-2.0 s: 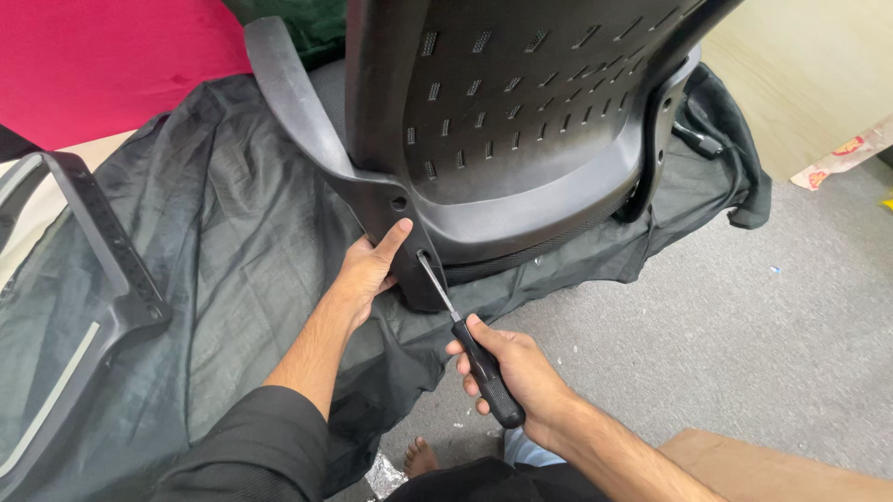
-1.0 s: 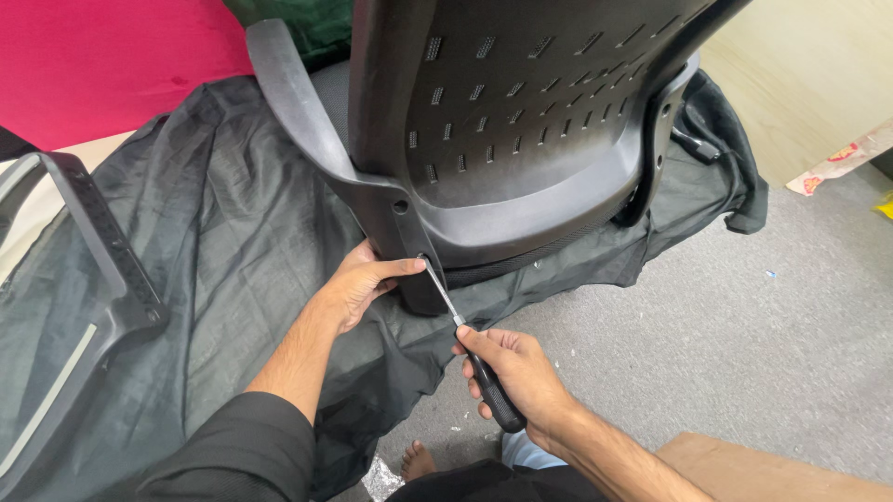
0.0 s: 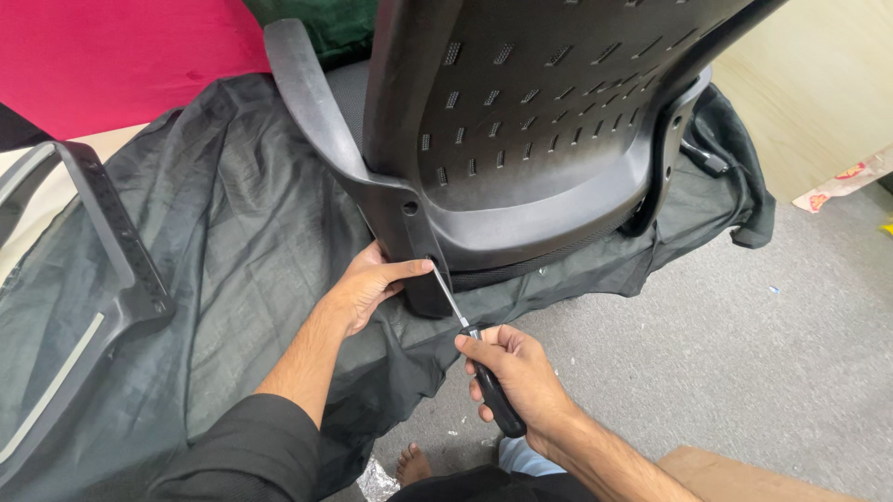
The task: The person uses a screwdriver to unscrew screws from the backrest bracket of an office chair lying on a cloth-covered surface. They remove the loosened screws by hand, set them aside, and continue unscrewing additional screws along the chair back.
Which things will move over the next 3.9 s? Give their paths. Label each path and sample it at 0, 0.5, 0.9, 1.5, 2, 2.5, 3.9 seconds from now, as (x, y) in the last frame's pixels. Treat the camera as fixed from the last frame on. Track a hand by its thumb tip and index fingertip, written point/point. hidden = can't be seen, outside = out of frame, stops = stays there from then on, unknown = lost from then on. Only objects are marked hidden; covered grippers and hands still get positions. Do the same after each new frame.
right hand: (460, 337)/(472, 356) (473, 324)/(454, 355) (465, 331)/(474, 358) (461, 326)/(469, 349) (458, 342)/(466, 353) (458, 337)/(469, 350) (454, 337)/(472, 361)

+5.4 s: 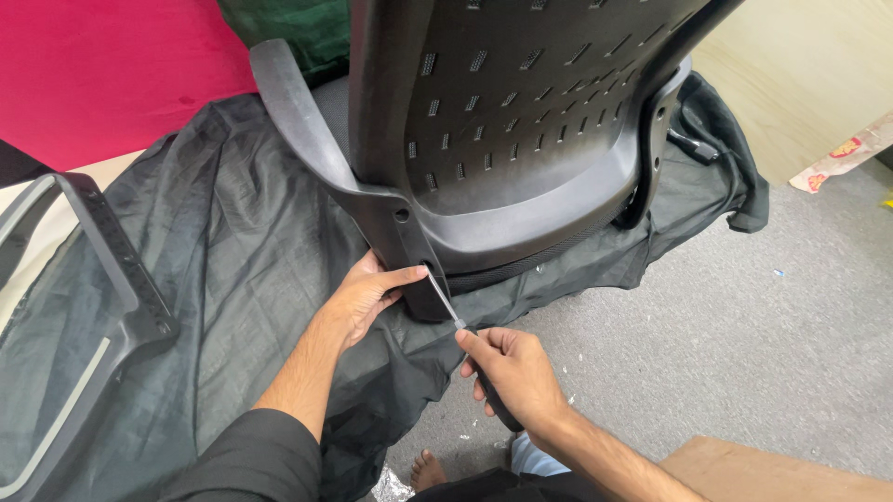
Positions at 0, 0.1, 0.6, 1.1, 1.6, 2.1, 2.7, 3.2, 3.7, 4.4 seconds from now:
right hand: (461, 334)/(463, 365) (458, 338)/(460, 365) (455, 342)/(465, 351) (457, 335)/(466, 351) (456, 341)/(468, 348) (460, 331)/(468, 357) (465, 320)/(443, 353) (456, 331)/(450, 359) stops

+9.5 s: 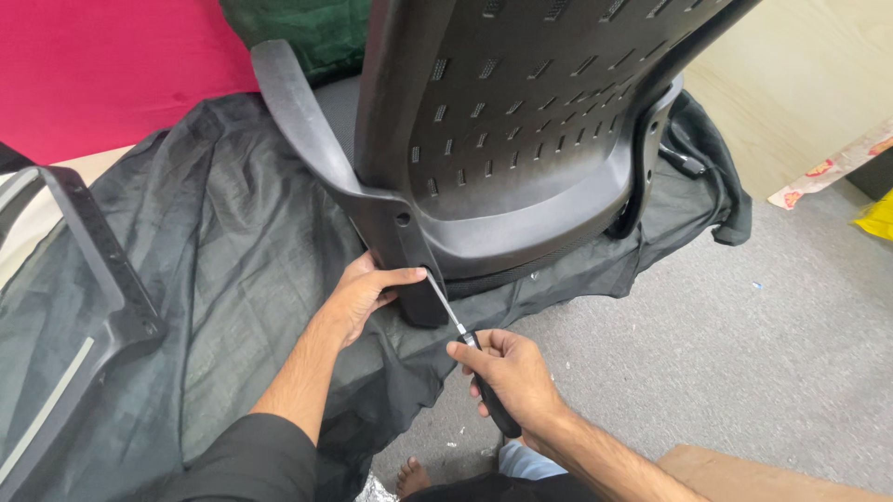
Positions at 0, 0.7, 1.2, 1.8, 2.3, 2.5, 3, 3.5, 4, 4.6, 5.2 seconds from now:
right hand: (452, 349)/(462, 361) (448, 349)/(463, 361) (458, 334)/(449, 361) (457, 339)/(455, 365) (470, 322)/(442, 355) (462, 325)/(444, 359) (465, 322)/(446, 359) (460, 334)/(462, 359) (456, 332)/(462, 365) (464, 324)/(450, 360) (460, 331)/(447, 365)

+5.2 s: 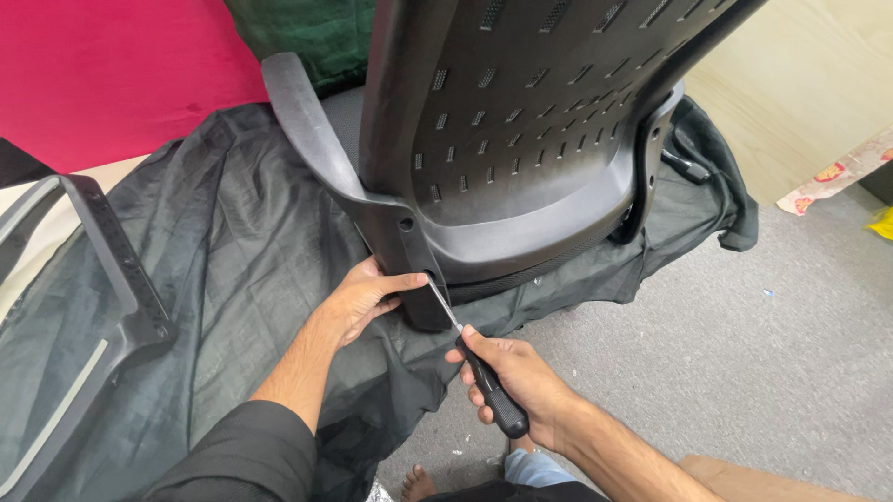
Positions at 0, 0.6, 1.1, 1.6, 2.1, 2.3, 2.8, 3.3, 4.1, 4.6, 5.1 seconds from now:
right hand: (467, 331)/(454, 365) (470, 322)/(448, 363) (471, 332)/(468, 362) (466, 332)/(472, 360) (455, 341)/(475, 357) (457, 343)/(473, 363) (460, 363)/(464, 375) (457, 370)/(463, 381) (461, 350)/(447, 379) (468, 353)/(472, 378) (460, 350)/(469, 369)

